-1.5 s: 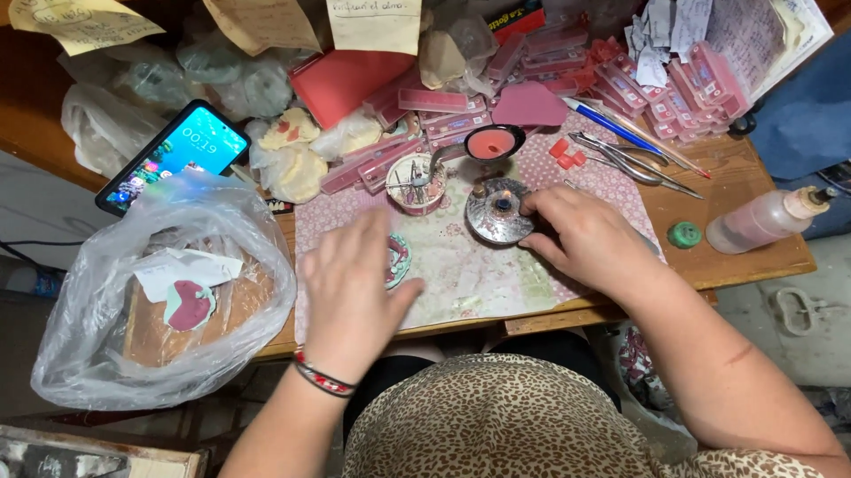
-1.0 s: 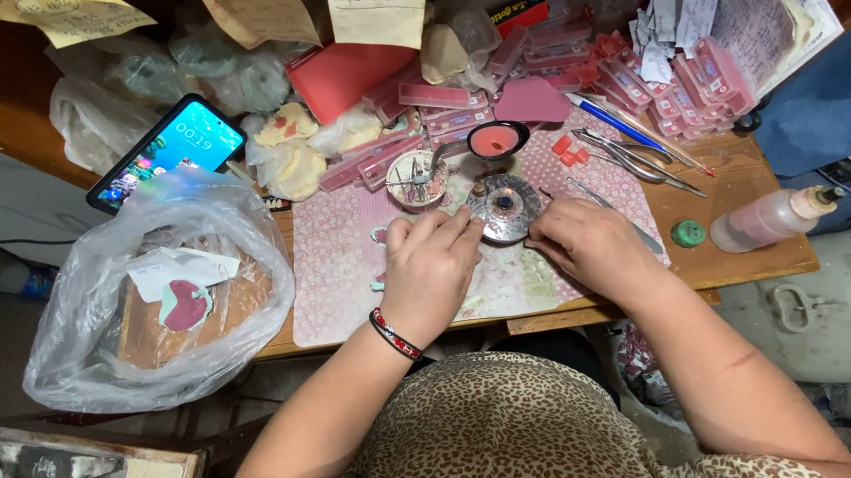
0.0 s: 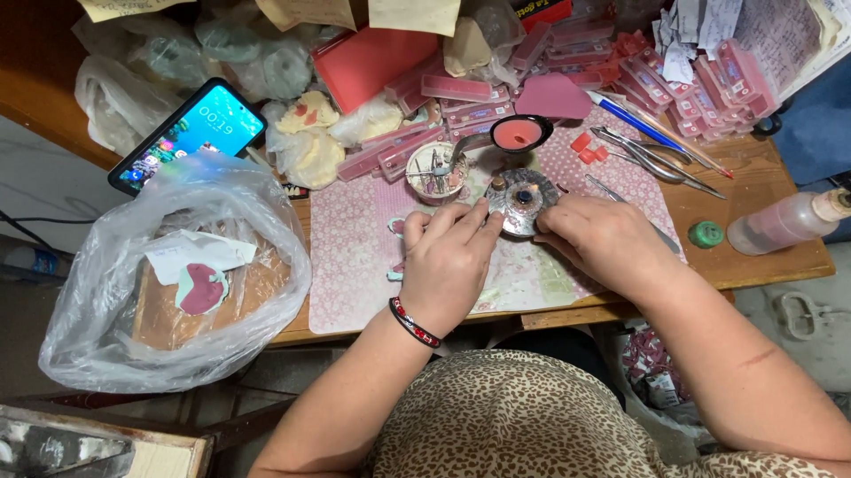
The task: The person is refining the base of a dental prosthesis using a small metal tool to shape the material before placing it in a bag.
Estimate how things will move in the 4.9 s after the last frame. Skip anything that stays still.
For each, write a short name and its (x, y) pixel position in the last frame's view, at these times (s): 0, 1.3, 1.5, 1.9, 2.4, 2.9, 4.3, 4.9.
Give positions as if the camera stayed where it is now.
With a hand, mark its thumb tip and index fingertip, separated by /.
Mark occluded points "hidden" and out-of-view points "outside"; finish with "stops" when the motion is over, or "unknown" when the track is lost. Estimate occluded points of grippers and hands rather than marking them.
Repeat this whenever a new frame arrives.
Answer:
left hand: (491, 234)/(499, 217) (484, 232)/(492, 216) (485, 232)/(493, 216) (484, 230)/(492, 217) (484, 232)/(493, 216) (485, 230)/(493, 217) (494, 246)/(508, 241) (419, 282)/(392, 246)
right hand: (544, 235)/(547, 228) (524, 236)/(512, 223) (522, 239)/(519, 231) (514, 248)/(519, 219) (520, 246)/(528, 220) (524, 243)/(534, 231) (535, 122)/(558, 109) (611, 156)/(652, 126)

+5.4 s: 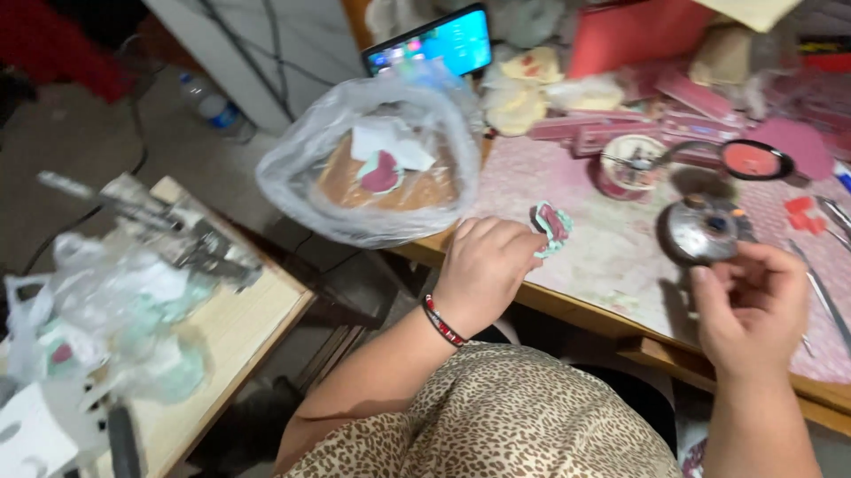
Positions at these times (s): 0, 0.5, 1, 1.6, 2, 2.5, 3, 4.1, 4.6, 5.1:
green horseshoe dental cast with pink wax: (551, 228) (332, 162) (367, 162) (362, 165) (379, 174) (392, 180) (379, 181) hidden hidden hidden
large clear plastic bag with contents: (372, 162) (372, 162) (372, 162) (391, 146) (391, 147) (388, 171) (380, 171) (222, 312) (226, 318) (193, 327)
small clear plastic bag: (157, 364) (157, 364) (157, 364) (157, 364) (157, 364) (157, 364) (157, 364) (157, 364) (148, 357) (11, 446)
plain mint-green dental cast: (175, 372) (175, 372) (175, 372) (175, 372) (175, 372) (175, 372) (175, 372) (175, 372) (104, 391) outside
left hand: (538, 261)/(542, 244) (339, 190)/(333, 175) (371, 193)/(366, 156) (332, 181)/(288, 138) (403, 205)/(357, 133) (410, 194)/(363, 137) (392, 191)/(350, 139) (216, 355)/(163, 332) (114, 370)/(69, 359) outside
right hand: (699, 269)/(743, 250) (705, 267)/(733, 249) (522, 259)/(527, 245) (452, 192)/(462, 111) (415, 198)/(394, 120) (402, 209)/(388, 149) (389, 197)/(382, 148) (235, 332)/(198, 308) (232, 376)/(204, 363) (193, 365)/(163, 337)

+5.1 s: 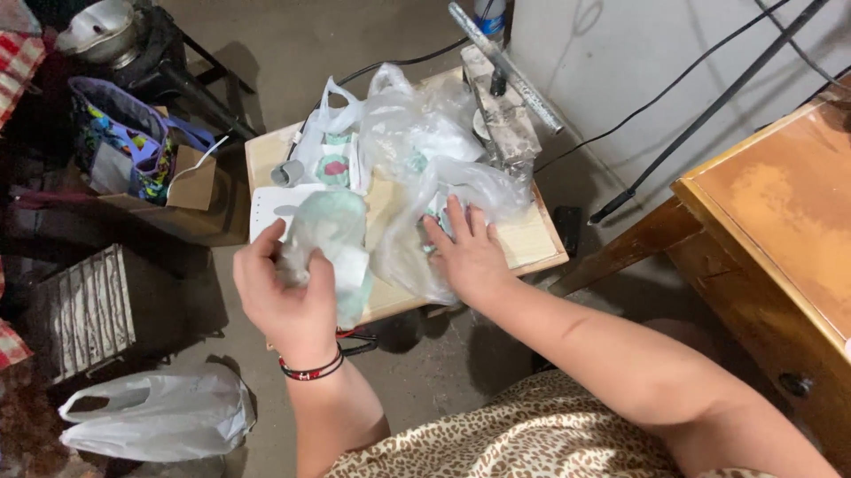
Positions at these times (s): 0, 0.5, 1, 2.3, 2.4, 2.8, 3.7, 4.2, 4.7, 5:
large clear plastic bag with contents: (441, 223) (443, 191) (443, 214) stops
small clear plastic bag: (326, 246) (423, 234) (836, 314) outside outside outside outside outside outside outside
plain mint-green dental cast: (332, 219) (441, 219) (847, 349) outside outside outside outside outside outside outside
left hand: (312, 257)/(281, 227) (407, 250)/(391, 207) (834, 277)/outside outside outside outside outside outside outside (842, 281)/outside
right hand: (437, 260)/(429, 219) (468, 246)/(468, 196) outside outside outside outside outside outside outside outside

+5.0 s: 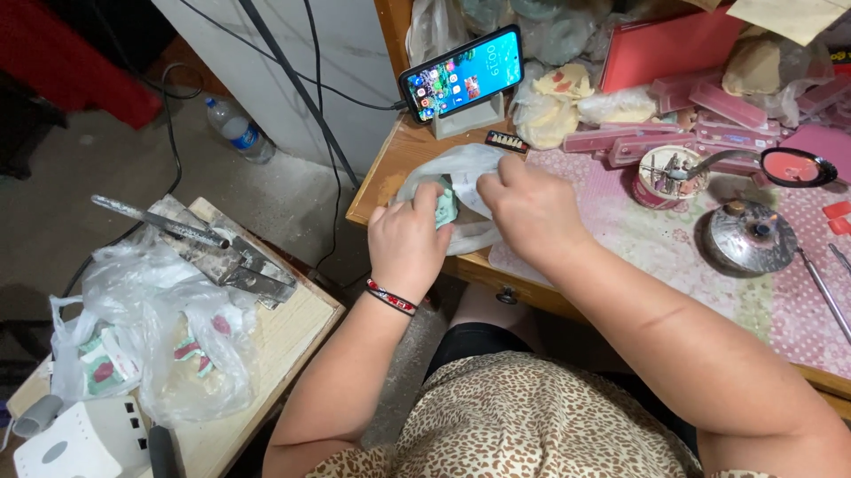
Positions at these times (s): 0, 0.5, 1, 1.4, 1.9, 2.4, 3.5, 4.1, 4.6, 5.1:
small clear plastic bag: (459, 193) (447, 177) (467, 214) (467, 214) hidden hidden hidden hidden hidden hidden
plain mint-green dental cast: (443, 206) (450, 220) (554, 220) (850, 385) outside outside outside outside outside outside
left hand: (445, 230)/(436, 195) (438, 245)/(443, 222) (536, 258)/(542, 234) outside/(845, 324) outside outside outside outside outside outside
right hand: (505, 190)/(500, 197) (487, 191)/(476, 180) (590, 230)/(577, 200) outside outside outside outside outside unknown

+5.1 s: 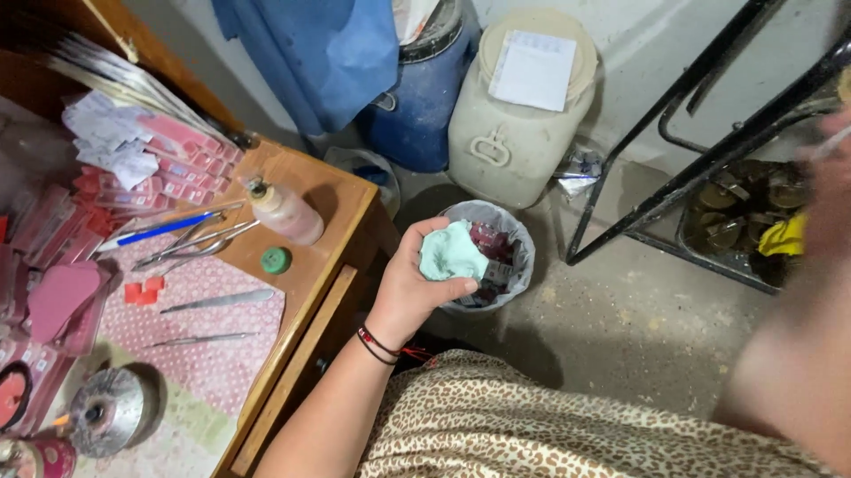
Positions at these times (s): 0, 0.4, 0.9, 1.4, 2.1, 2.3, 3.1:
plain mint-green dental cast: (452, 254) (451, 258) (455, 256) (458, 263) (452, 264) (456, 265) (454, 275)
silver metal pliers: (773, 93) (701, 95) (504, 245) (483, 252) (484, 262) stops
left hand: (476, 287)/(451, 231) (475, 289)/(448, 231) (485, 285)/(442, 226) (485, 285)/(440, 237) (480, 287)/(442, 240) (482, 292)/(445, 241) (471, 308)/(446, 252)
right hand: outside/(833, 131) (720, 169)/(666, 146) (537, 283)/(507, 258) (512, 303)/(487, 263) (518, 300)/(484, 275) (523, 294)/(487, 265) (528, 282)/(501, 285)

